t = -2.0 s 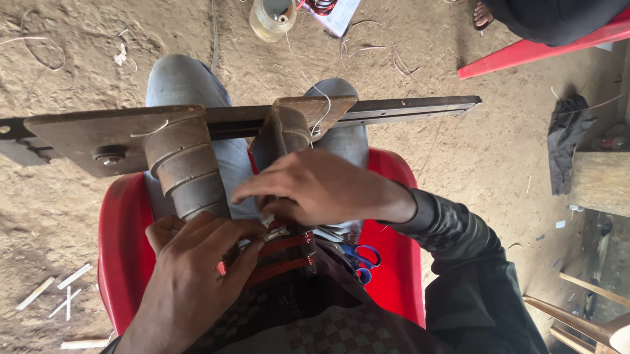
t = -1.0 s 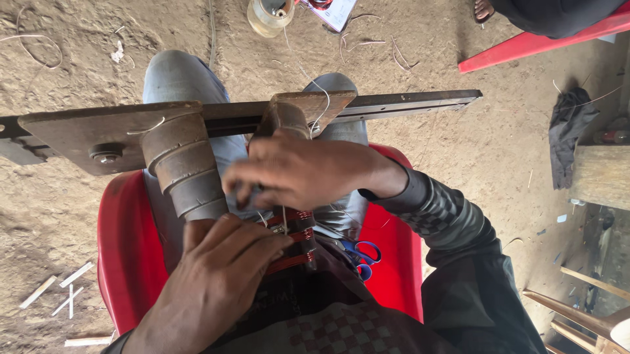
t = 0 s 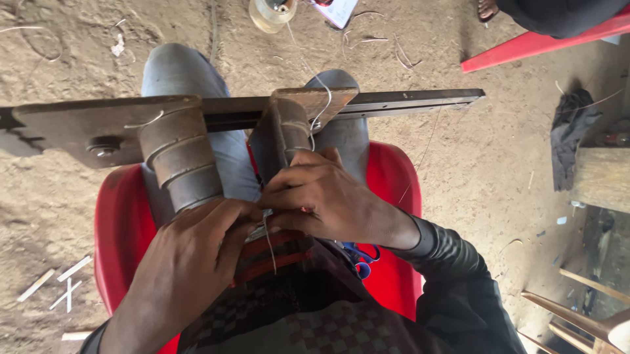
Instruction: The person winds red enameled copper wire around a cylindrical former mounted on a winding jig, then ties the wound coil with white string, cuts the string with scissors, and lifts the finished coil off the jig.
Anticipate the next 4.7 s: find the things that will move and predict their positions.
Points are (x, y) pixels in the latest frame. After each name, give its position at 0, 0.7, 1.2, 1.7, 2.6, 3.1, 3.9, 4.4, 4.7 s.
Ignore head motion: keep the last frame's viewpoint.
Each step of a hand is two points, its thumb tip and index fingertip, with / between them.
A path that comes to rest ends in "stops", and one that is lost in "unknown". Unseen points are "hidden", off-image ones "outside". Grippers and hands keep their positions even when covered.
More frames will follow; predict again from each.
blue-handled scissors: (355, 257) (355, 257) (355, 257) (355, 257) (335, 250) (454, 274) (319, 212) (310, 211) (307, 212)
white string: (313, 126) (313, 129) (314, 127) (316, 124) (305, 152) (312, 140) (301, 132) stops
left hand: (244, 234)/(251, 216) (255, 232)/(256, 216) (250, 237)/(250, 221) (255, 272)/(245, 262) (244, 241)/(248, 218) (241, 236)/(224, 222) (264, 195)/(269, 188) (269, 193)/(273, 185) (269, 191)/(271, 185)
right hand: (280, 230)/(270, 212) (270, 230)/(270, 213) (278, 222)/(282, 210) (279, 185)/(289, 180) (359, 275)/(361, 259) (462, 302)/(451, 269) (354, 249)/(347, 195) (344, 258)/(339, 212) (332, 256)/(341, 215)

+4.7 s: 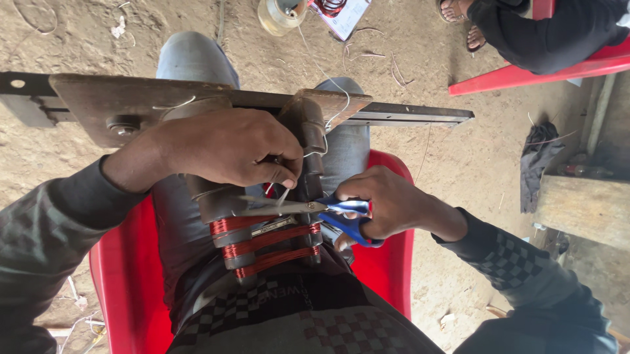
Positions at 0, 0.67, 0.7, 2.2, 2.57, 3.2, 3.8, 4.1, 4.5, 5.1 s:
blue-handled scissors: (318, 207) (339, 251) (338, 252) hidden (361, 252) (361, 252) hidden hidden hidden hidden
white string: (327, 128) (342, 125) (343, 124) (350, 140) (347, 137) (348, 140) stops
left hand: (292, 182)/(291, 177) (302, 164)/(300, 153) (302, 164)/(302, 154) (254, 228)/(241, 178) (250, 271)/(255, 243) (263, 259)/(278, 240) (263, 260)/(267, 223) (235, 252)/(254, 226) (256, 227)/(261, 207) (258, 272)/(269, 260)
right hand: (339, 251)/(348, 213) (356, 285)/(354, 261) (352, 287)/(348, 262) (305, 247)/(288, 226) (293, 240)/(281, 239) (309, 243)/(311, 234) (292, 245)/(285, 228) (294, 244)/(289, 228) (299, 252)/(281, 235) (291, 247)/(283, 243)

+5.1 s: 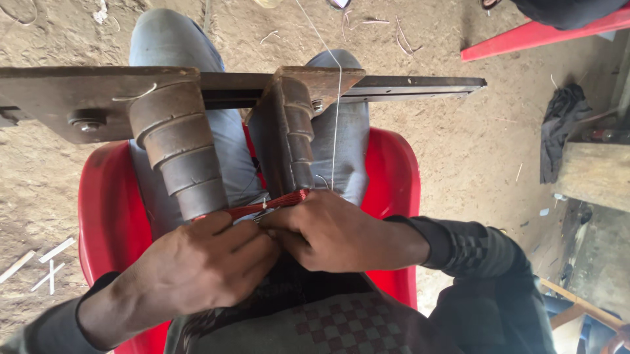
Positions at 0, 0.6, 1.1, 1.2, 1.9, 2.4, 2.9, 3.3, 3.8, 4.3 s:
white string: (337, 123) (333, 121) (329, 121) (330, 121) (317, 125) (318, 126) (318, 137) (316, 135) (318, 124) (312, 126)
left hand: (246, 267)/(257, 254) (262, 258)/(265, 239) (266, 249)/(276, 197) (273, 250)/(283, 198) (258, 241)/(245, 218) (280, 262)/(263, 225) (265, 229)/(250, 231) (278, 231)/(267, 220) (279, 250)/(262, 232) (266, 240)/(242, 212)
right hand: (281, 239)/(272, 235) (286, 254)/(283, 240) (291, 255)/(279, 247) (296, 258)/(289, 248) (274, 242)/(281, 221) (286, 234)/(289, 231) (298, 266)/(313, 263) (292, 282)/(316, 270) (285, 226)/(281, 212) (285, 259)/(279, 238)

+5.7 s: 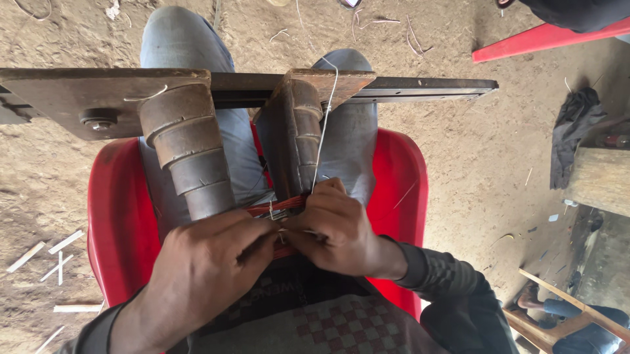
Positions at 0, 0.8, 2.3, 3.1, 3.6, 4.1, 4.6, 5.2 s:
white string: (324, 128) (330, 135) (323, 127) (328, 126) (325, 129) (327, 127) (351, 147) (311, 132)
left hand: (268, 244)/(266, 230) (253, 252)/(276, 222) (286, 248)/(270, 224) (265, 238)/(251, 212) (274, 250)/(266, 226) (262, 245)/(248, 232) (206, 263)/(192, 232) (270, 239)/(303, 208)
right hand: (285, 236)/(292, 227) (300, 265)/(297, 253) (288, 236)/(285, 220) (280, 241)/(277, 220) (282, 231)/(286, 227) (291, 225)/(296, 215) (373, 241)/(366, 222) (351, 272)/(355, 250)

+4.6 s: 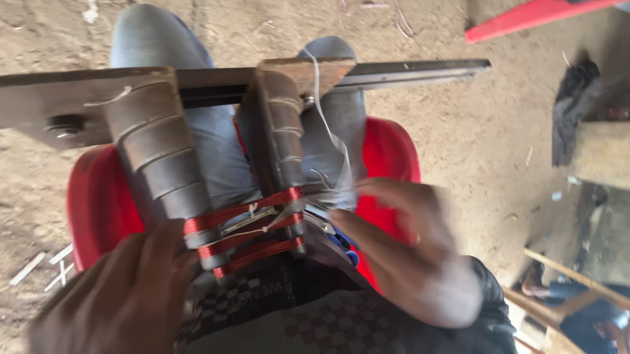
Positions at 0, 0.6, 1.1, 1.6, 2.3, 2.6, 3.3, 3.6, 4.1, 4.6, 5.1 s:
blue-handled scissors: (329, 230) (330, 231) (428, 249) (351, 220) (325, 206) (311, 206) (381, 250) (341, 229) (346, 232) (347, 250) (347, 250)
white string: (332, 136) (291, 123) (302, 125) (287, 111) (279, 99) (277, 98) (268, 75) (310, 70) (314, 72) (293, 103) (281, 92)
left hand: (191, 265)/(174, 234) (255, 237)/(288, 203) (236, 228)/(225, 219) (265, 205)/(269, 192) (274, 198)/(282, 188) (275, 197)/(280, 186) (263, 134)/(273, 132) (266, 77)/(291, 67) (279, 65)/(268, 67) (240, 257)/(230, 239) (121, 211)/(110, 196)
right hand: (359, 232)/(349, 214) (349, 263)/(351, 241) (415, 260)/(408, 236) (365, 257)/(363, 215) (343, 239)/(339, 188) (329, 235)/(326, 189) (390, 285)/(381, 247) (357, 261)/(347, 230) (366, 256)/(351, 223) (278, 227)/(269, 207) (348, 61)/(344, 41)

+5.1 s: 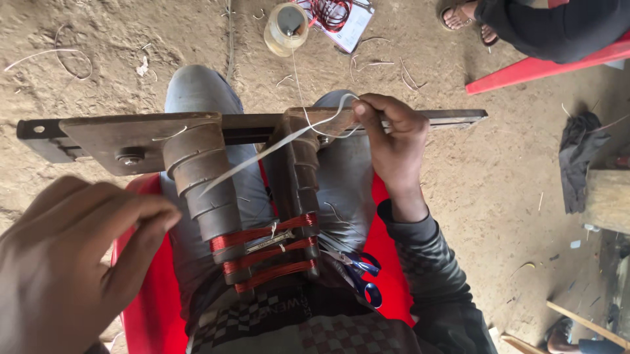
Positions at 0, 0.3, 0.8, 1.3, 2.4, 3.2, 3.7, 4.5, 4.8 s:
white string: (300, 133) (288, 118) (259, 121) (313, 157) (312, 166) (317, 167) (316, 171) stops
left hand: (170, 220)/(163, 208) (194, 172)/(188, 161) (232, 148)/(220, 139) (259, 220)/(246, 203) (259, 296)/(256, 249) (260, 282)/(264, 267) (258, 249)/(253, 239) (261, 305)/(275, 288) (272, 320)/(262, 277)
right hand: (355, 110)/(352, 95) (309, 133)/(308, 108) (278, 115)/(281, 114) (320, 237)/(319, 227) (283, 275)/(282, 270) (286, 280)/(283, 267) (296, 284)/(278, 270) (290, 277)/(277, 265) (287, 305)/(275, 288)

